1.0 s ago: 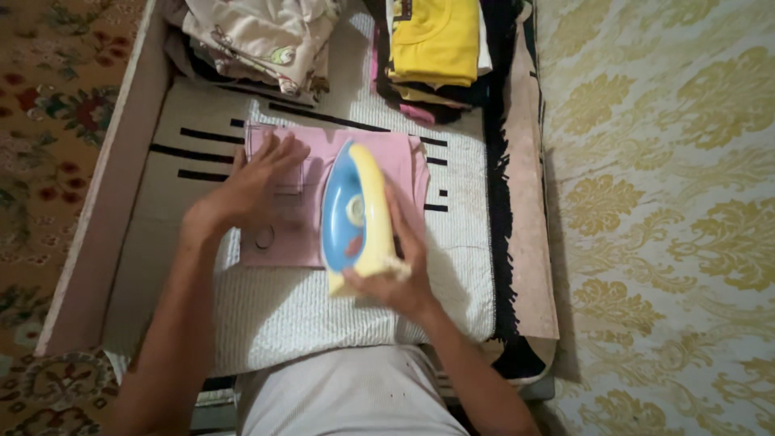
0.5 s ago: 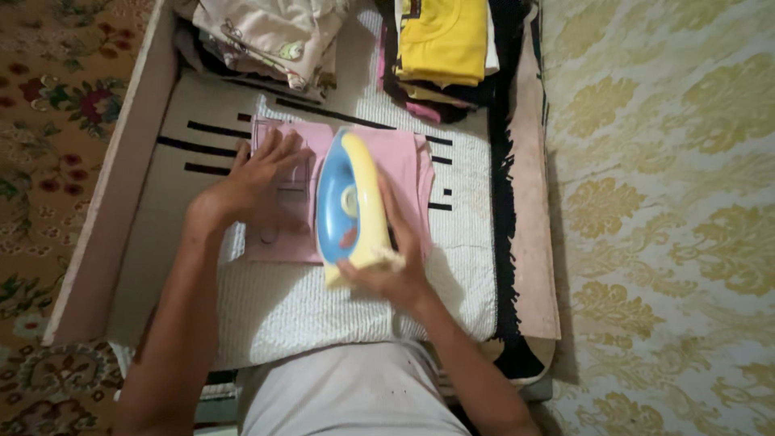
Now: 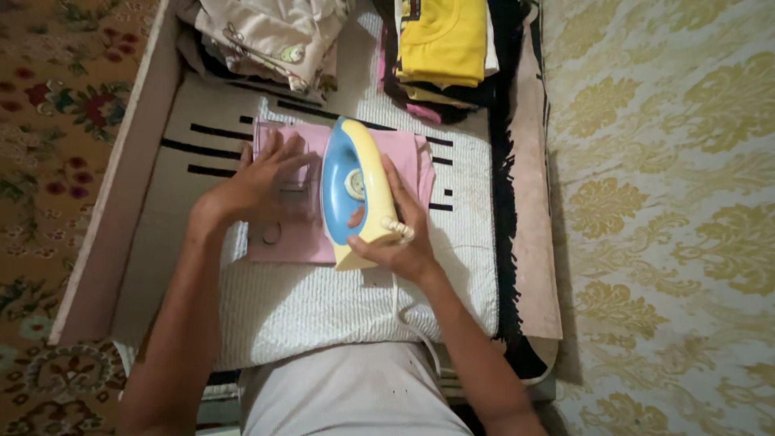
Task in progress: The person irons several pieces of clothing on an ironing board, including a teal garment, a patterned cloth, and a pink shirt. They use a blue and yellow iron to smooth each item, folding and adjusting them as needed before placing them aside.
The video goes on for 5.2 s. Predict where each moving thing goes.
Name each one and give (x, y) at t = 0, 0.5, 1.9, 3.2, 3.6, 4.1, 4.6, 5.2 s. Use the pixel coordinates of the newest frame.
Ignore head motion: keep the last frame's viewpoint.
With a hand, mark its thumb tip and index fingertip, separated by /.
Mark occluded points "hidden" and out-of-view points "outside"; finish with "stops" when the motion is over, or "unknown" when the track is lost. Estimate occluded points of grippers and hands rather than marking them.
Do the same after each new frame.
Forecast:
blue and yellow iron: (358, 191) (357, 164) (365, 170) (422, 187) (412, 230) (352, 224) (360, 211) (418, 191)
left hand: (301, 221)/(313, 158) (309, 193)/(311, 153) (316, 149)/(310, 116) (500, 395)/(515, 371) (393, 216)/(399, 192) (311, 164)/(323, 139) (301, 163)/(314, 137) (350, 204)/(338, 158)
right hand: (351, 246)/(384, 157) (346, 208)/(376, 122) (356, 210)/(386, 134) (414, 227)/(452, 161) (399, 279)/(442, 211) (341, 284)/(377, 201) (356, 254)/(382, 178) (413, 219)/(447, 159)

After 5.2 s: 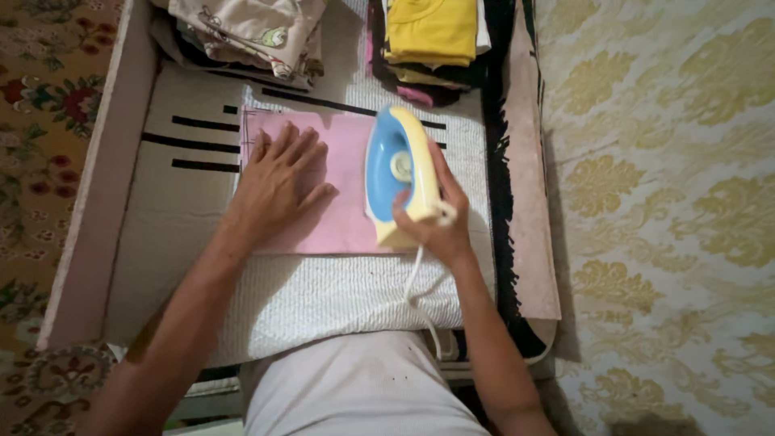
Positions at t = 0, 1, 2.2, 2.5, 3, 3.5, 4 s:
blue and yellow iron: (402, 174) (357, 213) (341, 143) (399, 159) (400, 164) (345, 157) (403, 233)
left hand: (333, 190)/(320, 144) (299, 159)/(295, 126) (300, 166)/(296, 129) (330, 189)/(312, 141) (325, 175)/(317, 137) (292, 165)/(296, 126) (347, 200)/(329, 151)
right hand: (399, 204)/(431, 139) (353, 275)/(383, 188) (329, 176)/(359, 94) (396, 183)/(429, 118) (396, 190)/(430, 128) (338, 189)/(361, 114) (400, 283)/(431, 209)

